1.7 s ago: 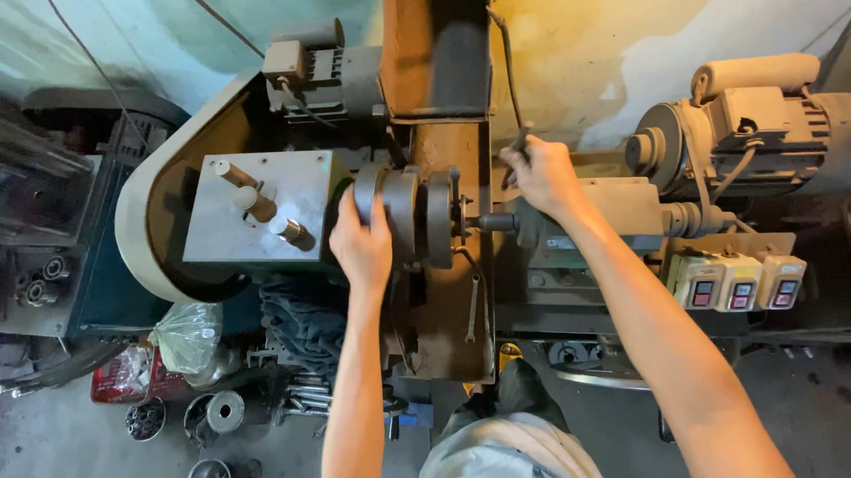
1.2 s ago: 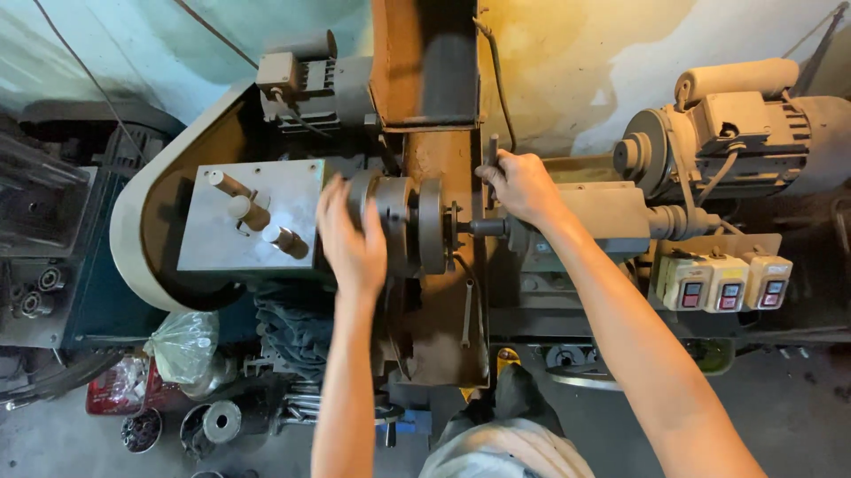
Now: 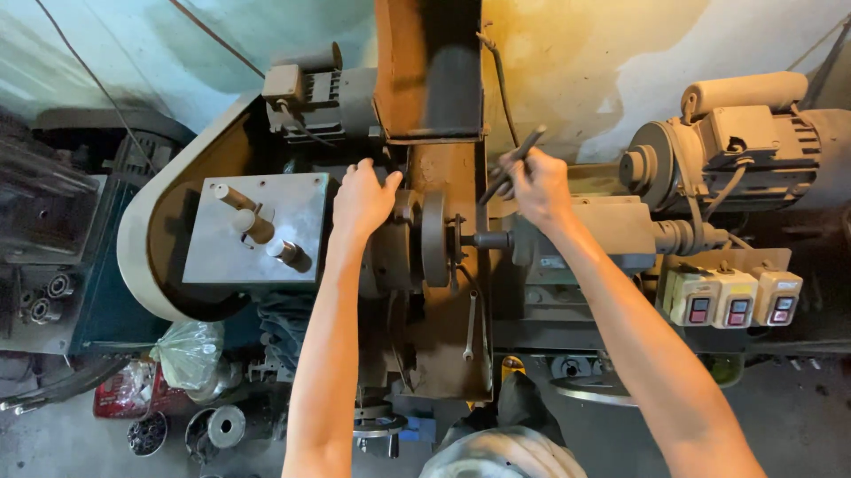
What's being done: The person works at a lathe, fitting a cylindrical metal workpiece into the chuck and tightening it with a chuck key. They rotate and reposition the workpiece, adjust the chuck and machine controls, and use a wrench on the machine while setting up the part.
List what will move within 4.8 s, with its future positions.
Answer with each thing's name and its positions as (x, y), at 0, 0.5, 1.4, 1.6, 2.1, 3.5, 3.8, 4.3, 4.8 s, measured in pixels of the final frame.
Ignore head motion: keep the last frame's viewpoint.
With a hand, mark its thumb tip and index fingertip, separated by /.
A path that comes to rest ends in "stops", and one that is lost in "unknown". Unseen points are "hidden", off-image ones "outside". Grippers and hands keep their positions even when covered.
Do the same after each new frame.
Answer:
metal rod: (512, 163) (457, 152) (497, 170) (496, 175) (506, 165) (501, 162) (502, 163) (503, 162) (526, 332)
left hand: (397, 176)/(367, 168) (388, 173)/(370, 192) (386, 309)/(367, 295) (372, 236)/(344, 224) (377, 249)/(349, 230) (378, 281)/(356, 265) (378, 273)/(351, 262) (370, 234)/(345, 220) (375, 229)/(354, 216)
right hand: (503, 157)/(502, 172) (449, 149)/(454, 170) (492, 167)/(494, 182) (492, 166)/(496, 182) (497, 158)/(502, 178) (493, 156)/(498, 173) (491, 157)/(497, 176) (496, 153)/(499, 171) (520, 325)/(511, 324)

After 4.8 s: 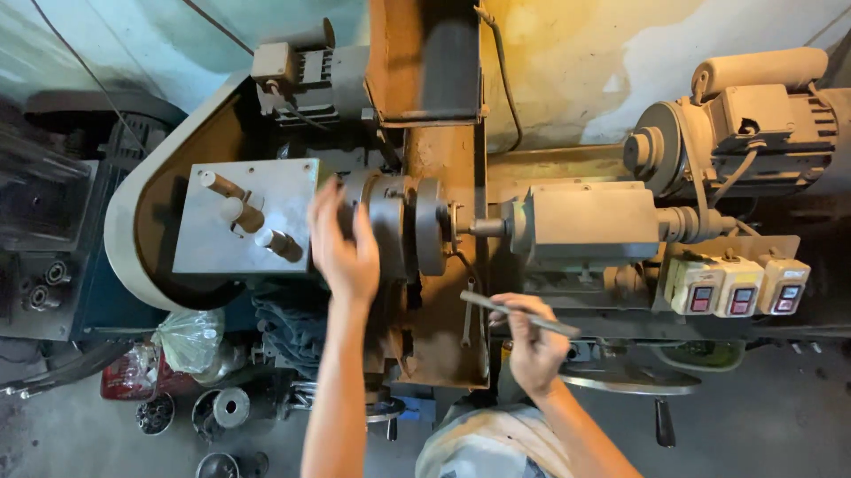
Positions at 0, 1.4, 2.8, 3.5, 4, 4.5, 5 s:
metal rod: (520, 315) (455, 311) (473, 256) (465, 265) (461, 262) (464, 260) (468, 253)
round steel lathe chuck: (391, 226) (392, 206) (387, 207) (388, 207) (390, 208) (393, 213) (385, 214)
left hand: (364, 209)/(341, 194) (368, 151)/(349, 161) (363, 153)/(347, 160) (366, 161)/(347, 159) (369, 203)/(343, 184) (371, 180)/(348, 168) (369, 240)/(332, 222)
right hand: (514, 307)/(505, 306) (464, 281)/(462, 286) (455, 243)/(455, 242) (467, 242)/(465, 244) (461, 241)/(462, 239) (463, 246)/(464, 246) (468, 247)/(469, 246)

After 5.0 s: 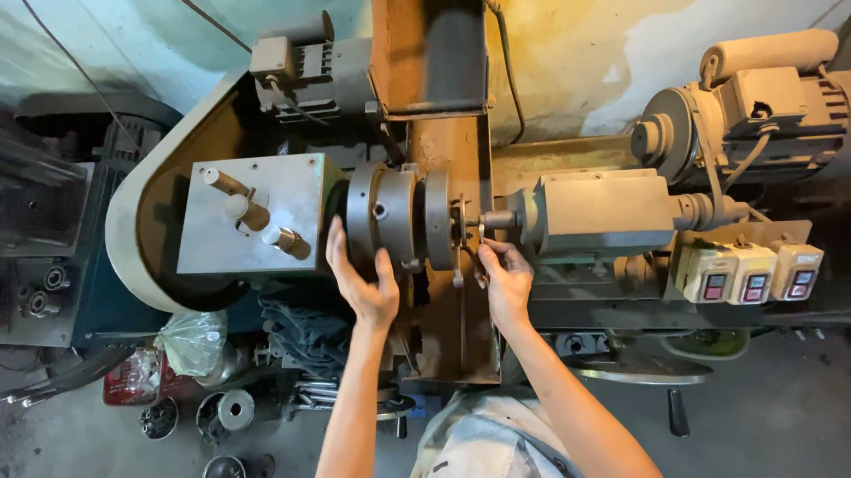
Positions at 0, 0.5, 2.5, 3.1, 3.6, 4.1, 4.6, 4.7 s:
metal rod: (481, 252) (478, 269) hidden (448, 267) (455, 229) (451, 251) (398, 317) (405, 316)
round steel lathe chuck: (396, 218) (403, 223) (346, 91) (346, 144) (332, 151) stops
small metal handwheel with crank: (376, 405) (376, 405) (376, 405) (376, 405) (376, 405) (370, 303) (357, 308) (358, 310)
left hand: (381, 244)/(343, 228) (377, 211)/(352, 196) (301, 112)/(288, 88) (333, 184)/(303, 162) (336, 232)/(329, 198) (369, 328)/(357, 318) (371, 337)/(365, 344) (362, 335)/(360, 329)
right hand: (481, 247)/(482, 245) (472, 252)/(475, 250) (537, 357)/(533, 348) (447, 275)/(442, 272) (448, 257)/(467, 256) (431, 251)/(431, 248) (386, 332)/(378, 317) (397, 330)/(386, 318)

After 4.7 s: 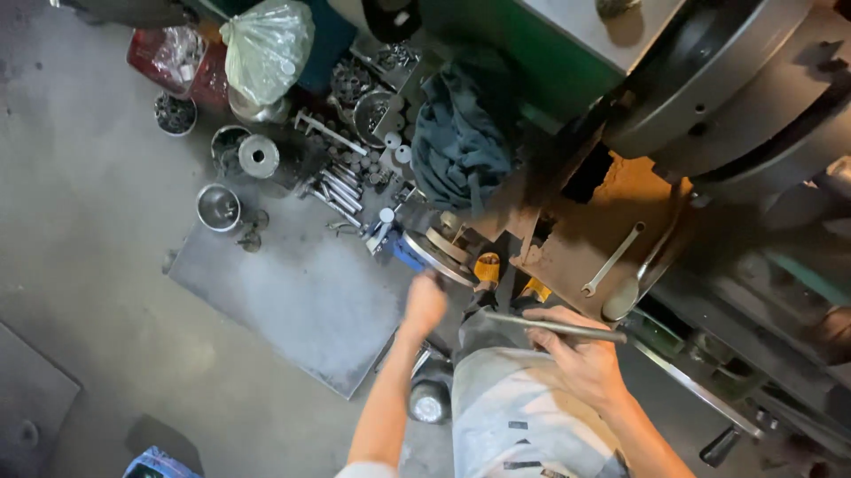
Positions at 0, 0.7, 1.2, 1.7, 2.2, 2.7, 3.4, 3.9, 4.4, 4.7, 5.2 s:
metal rod: (553, 327) (562, 317) (563, 313) (557, 312) (554, 314) (551, 317) (611, 319) (627, 322) (617, 334) (577, 333) (529, 305)
round steel lathe chuck: (738, 100) (738, 100) (738, 100) (738, 100) (738, 100) (738, 100) (738, 100) (628, 182) (623, 183) (703, 143) (733, 138)
small metal handwheel with crank: (437, 259) (422, 267) (428, 278) (418, 285) (427, 291) (411, 294) (438, 358) (438, 358) (438, 358) (437, 331) (436, 295)
left hand: (436, 290)/(434, 282) (439, 306)/(438, 299) (409, 274)/(382, 276) (407, 268)/(399, 269) (425, 267)/(393, 274) (401, 274)/(392, 277) (581, 199)/(582, 163) (572, 136)/(548, 109) (589, 125)/(564, 89) (580, 186)/(584, 141) (434, 276)/(409, 277)
right hand: (535, 336)/(526, 314) (542, 323)/(535, 308) (538, 310)/(529, 304) (534, 311)/(526, 306) (533, 313)/(525, 309) (532, 318)/(525, 314) (591, 317)/(585, 315) (608, 319)/(606, 311) (599, 328)/(597, 320) (564, 332)/(560, 326) (512, 307)/(508, 296)

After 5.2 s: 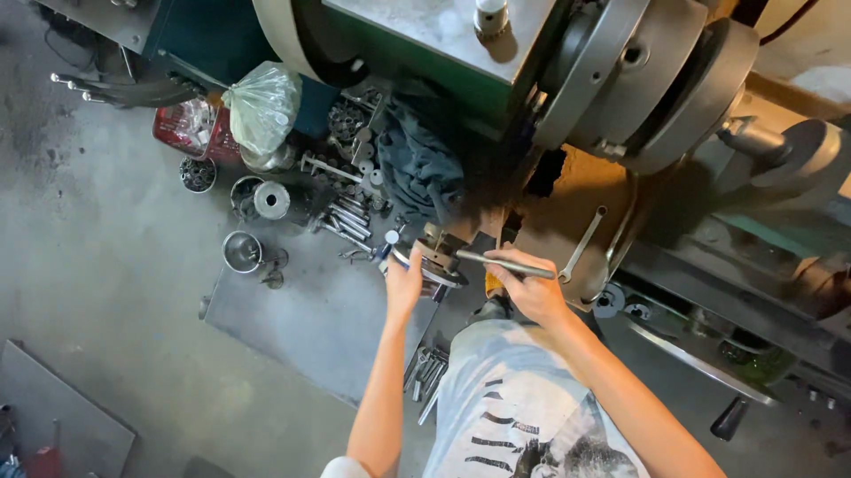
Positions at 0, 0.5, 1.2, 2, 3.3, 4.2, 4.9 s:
metal rod: (505, 264) (498, 270) (542, 284) (534, 291) (709, 263) (692, 30) (769, 49)
round steel lathe chuck: (645, 80) (645, 80) (539, 116) (602, 115) (581, 113) (566, 111) (567, 104)
small metal handwheel with crank: (428, 266) (425, 273) (529, 316) stops
left hand: (425, 247)/(405, 251) (413, 262)/(396, 262) (550, 45)/(520, 35) (577, 89)/(563, 54) (533, 129)/(504, 92) (571, 28)/(536, 47) (503, 182)/(484, 156)
right hand: (490, 267)/(485, 257) (483, 271)/(479, 263) (527, 284)/(523, 283) (520, 291)/(515, 283) (695, 252)/(669, 261) (674, 27)/(679, 69) (748, 57)/(740, 87)

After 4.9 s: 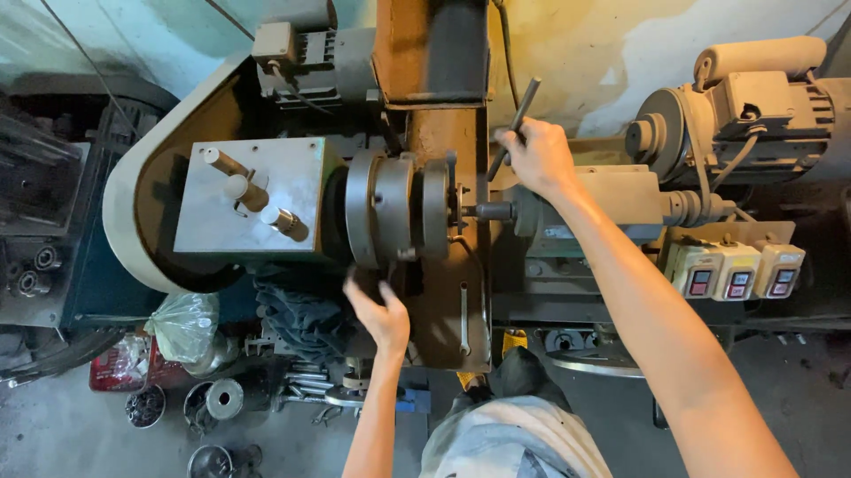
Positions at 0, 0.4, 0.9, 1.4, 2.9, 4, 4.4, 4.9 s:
metal rod: (513, 129) (508, 140) (508, 145) (551, 117) (515, 346) (453, 124) (524, 112) (501, 282)
left hand: (379, 278)/(354, 265) (382, 164)/(359, 166) (382, 294)/(355, 278) (375, 199)/(350, 181) (390, 275)/(357, 256) (376, 149)/(363, 170) (371, 155)/(351, 161) (383, 285)/(356, 267)
right hand: (504, 136)/(510, 156) (495, 146)/(503, 167) (496, 152)/(504, 171) (538, 119)/(532, 136) (506, 348)/(498, 344) (443, 136)/(458, 159) (502, 113)/(513, 144) (491, 280)/(489, 290)

